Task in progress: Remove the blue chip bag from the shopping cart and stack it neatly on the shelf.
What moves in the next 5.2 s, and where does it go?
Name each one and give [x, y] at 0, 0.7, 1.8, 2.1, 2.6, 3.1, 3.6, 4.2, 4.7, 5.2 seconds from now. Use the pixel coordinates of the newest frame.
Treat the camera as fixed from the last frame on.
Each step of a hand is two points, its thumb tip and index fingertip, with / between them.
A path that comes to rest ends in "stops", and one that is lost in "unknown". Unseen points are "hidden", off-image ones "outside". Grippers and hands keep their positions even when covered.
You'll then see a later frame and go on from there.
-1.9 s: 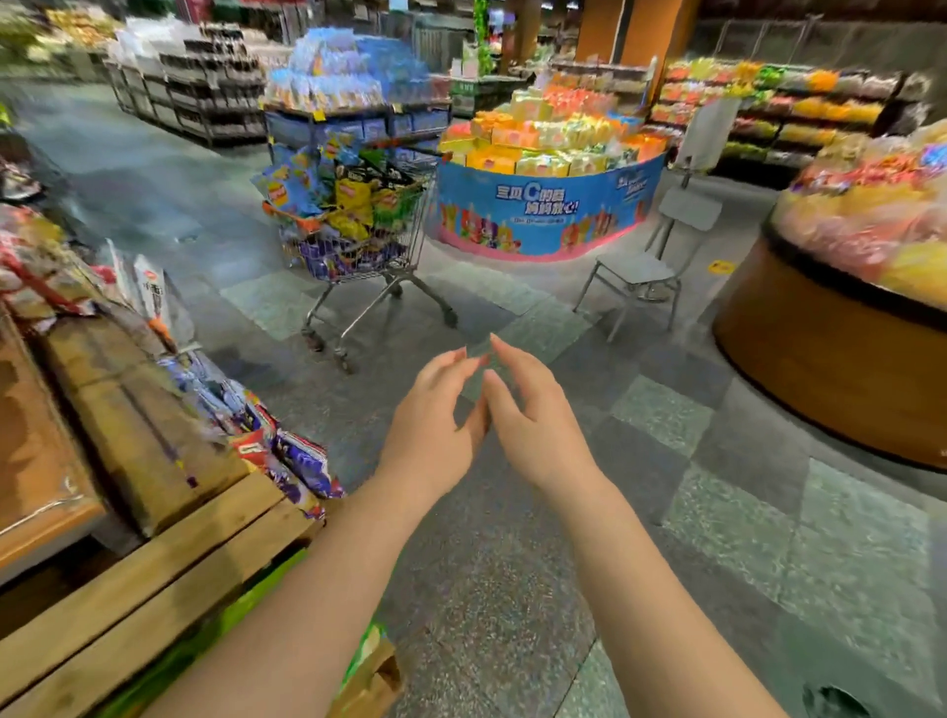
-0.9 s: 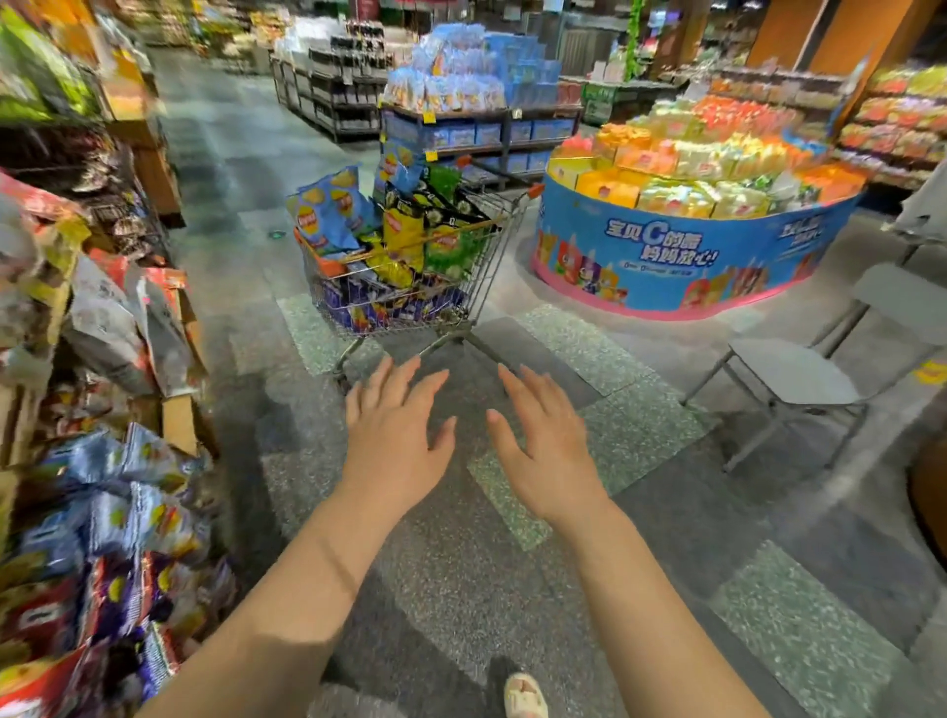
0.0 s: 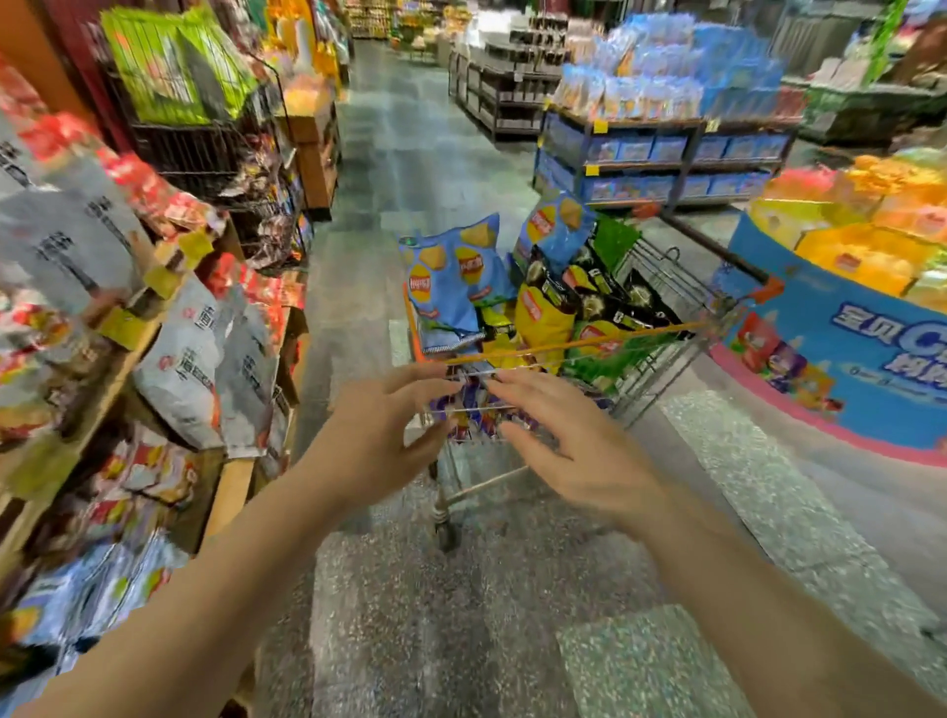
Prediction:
blue Lay's chip bag: [434, 286] [434, 286] [433, 278] [437, 263] [465, 286] [468, 276] [508, 194] [645, 324] outside hidden
left hand: [448, 427]/[455, 395] [437, 281]/[439, 245] [419, 293]/[422, 264] [424, 275]/[430, 245] [440, 315]/[450, 272] [444, 302]/[451, 256] [470, 227]/[479, 182] [564, 349]/[610, 286] [700, 664]/[871, 684] unknown
right hand: [497, 421]/[482, 374] [456, 260]/[452, 230] [423, 314]/[456, 268] [436, 281]/[464, 254] [468, 297]/[502, 268] [458, 303]/[499, 277] [486, 233]/[533, 200] [579, 368]/[664, 345] outside unknown

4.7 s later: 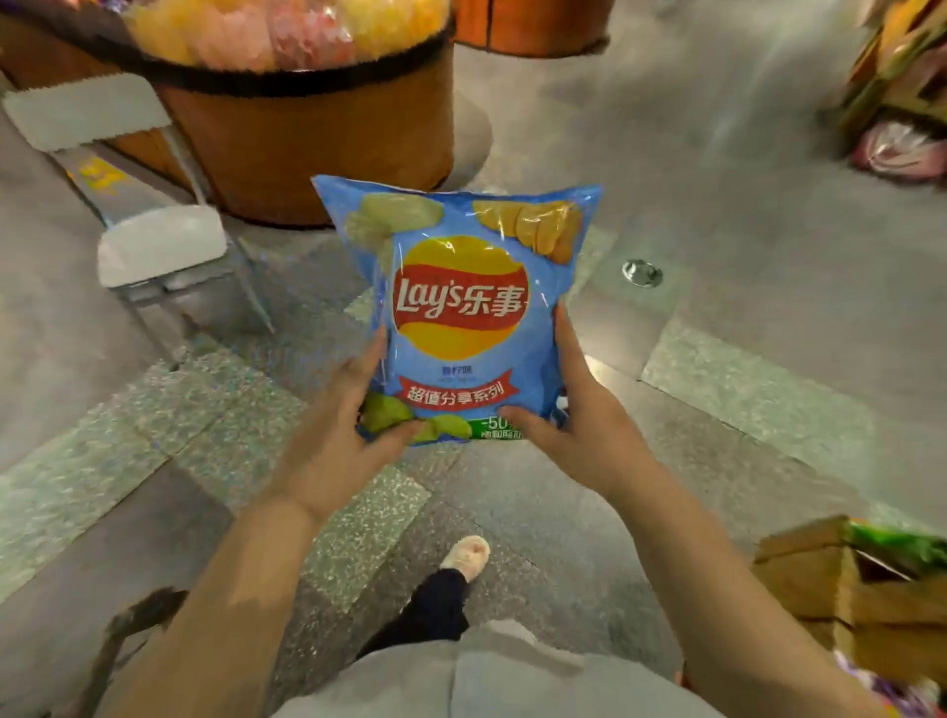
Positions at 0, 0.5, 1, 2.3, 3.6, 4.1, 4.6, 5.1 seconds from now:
blue Lay's chip bag: [460, 311] [642, 177] [865, 185] outside outside hidden hidden hidden
left hand: [425, 419]/[385, 319] [577, 263]/[591, 176] [750, 251]/[808, 171] outside outside unknown
right hand: [501, 407]/[554, 304] [636, 271]/[726, 195] [824, 252]/outside outside outside unknown

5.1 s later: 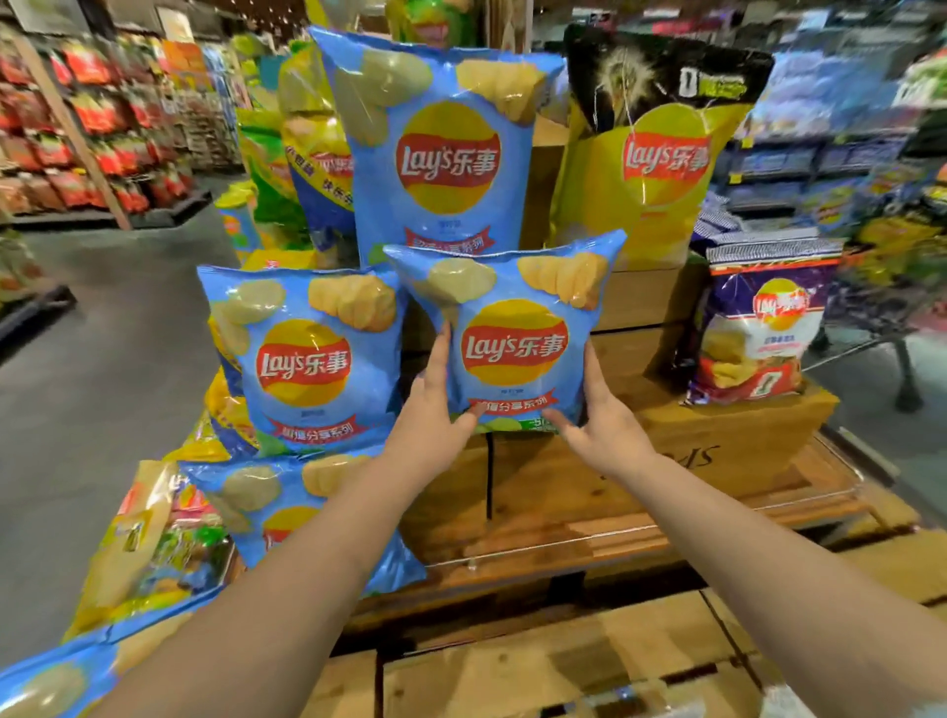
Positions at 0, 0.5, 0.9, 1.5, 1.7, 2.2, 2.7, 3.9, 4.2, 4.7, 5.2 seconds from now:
blue Lay's chip bag: [512, 340] [518, 338] [511, 340] [502, 347] [476, 348] [462, 349] [462, 349] hidden hidden hidden hidden
left hand: [490, 403]/[448, 310] [495, 393]/[492, 320] [506, 382]/[499, 314] [400, 395]/[379, 324] [381, 397]/[359, 323] [368, 398]/[353, 340] [482, 441]/[482, 364] unknown
right hand: [541, 403]/[587, 333] [547, 382]/[590, 314] [515, 362]/[549, 307] [484, 402]/[536, 317] [464, 406]/[513, 319] [462, 397]/[496, 325] [480, 465]/[513, 382] unknown

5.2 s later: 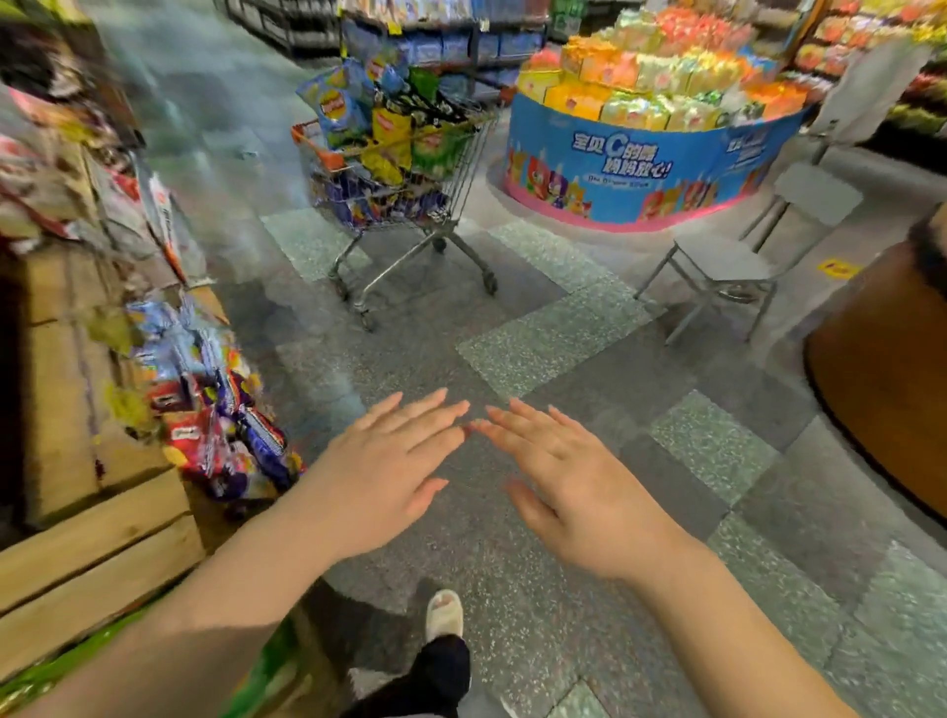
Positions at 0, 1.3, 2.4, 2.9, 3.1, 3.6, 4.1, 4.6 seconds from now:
blue Lay's chip bag: [334, 104] [334, 104] [334, 104] [334, 104] [329, 100] [328, 91] [331, 45] [364, 44]
left hand: [437, 493]/[456, 438] [372, 112]/[375, 81] [326, 107]/[325, 77] [331, 133]/[325, 111] [324, 137]/[318, 106] [330, 121]/[319, 93] [323, 71]/[320, 53] [348, 74]/[355, 47]
right hand: [506, 480]/[482, 423] [398, 97]/[386, 74] [338, 86]/[329, 64] [349, 116]/[339, 97] [350, 123]/[338, 102] [343, 116]/[340, 89] [333, 77]/[337, 44] [359, 85]/[369, 48]

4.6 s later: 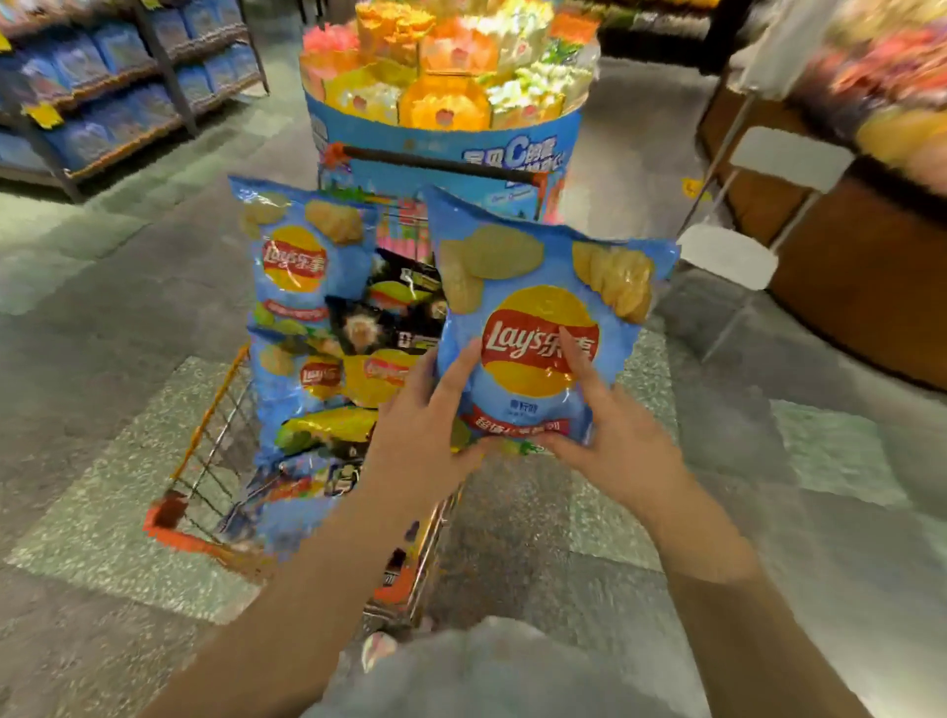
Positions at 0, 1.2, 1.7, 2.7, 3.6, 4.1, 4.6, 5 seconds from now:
blue Lay's chip bag: [539, 332] outside outside hidden hidden hidden hidden hidden
left hand: [509, 437]/[479, 338] outside outside unknown
right hand: [531, 433]/[562, 337] outside unknown

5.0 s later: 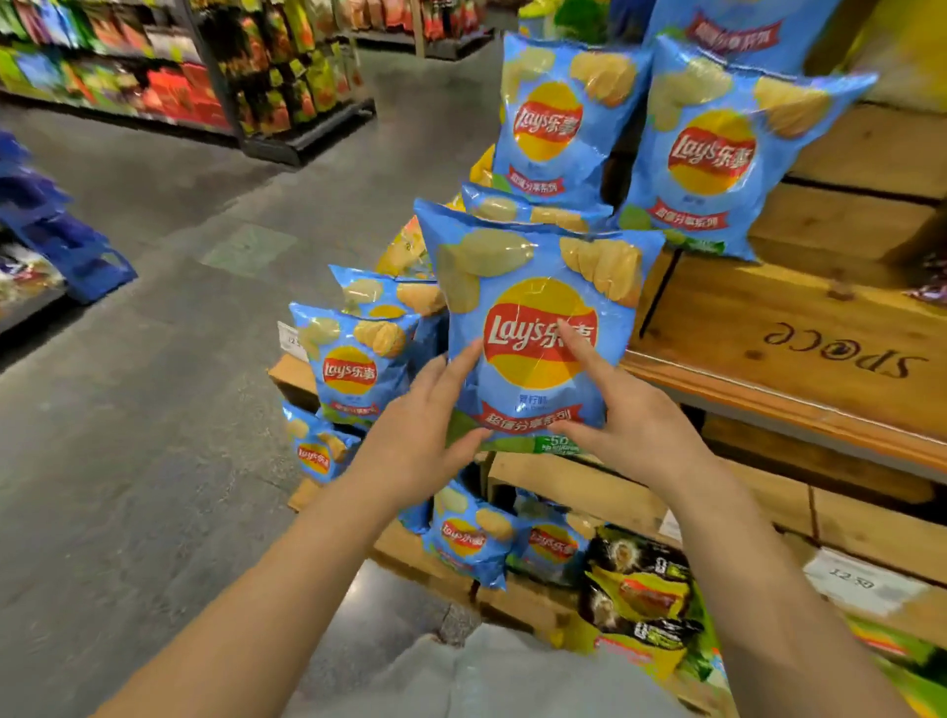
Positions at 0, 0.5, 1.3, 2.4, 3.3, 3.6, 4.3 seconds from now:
blue Lay's chip bag: [536, 329] [659, 270] [663, 303] [672, 289] [653, 289] [653, 289] hidden
left hand: [501, 428]/[483, 333] [598, 339]/[599, 246] [626, 341]/[632, 276] [650, 328]/[664, 248] [618, 483]/[704, 447] outside unknown
right hand: [547, 420]/[568, 321] [645, 357]/[694, 270] [645, 384]/[678, 302] [671, 327]/[714, 275] [668, 521]/[713, 464] outside unknown

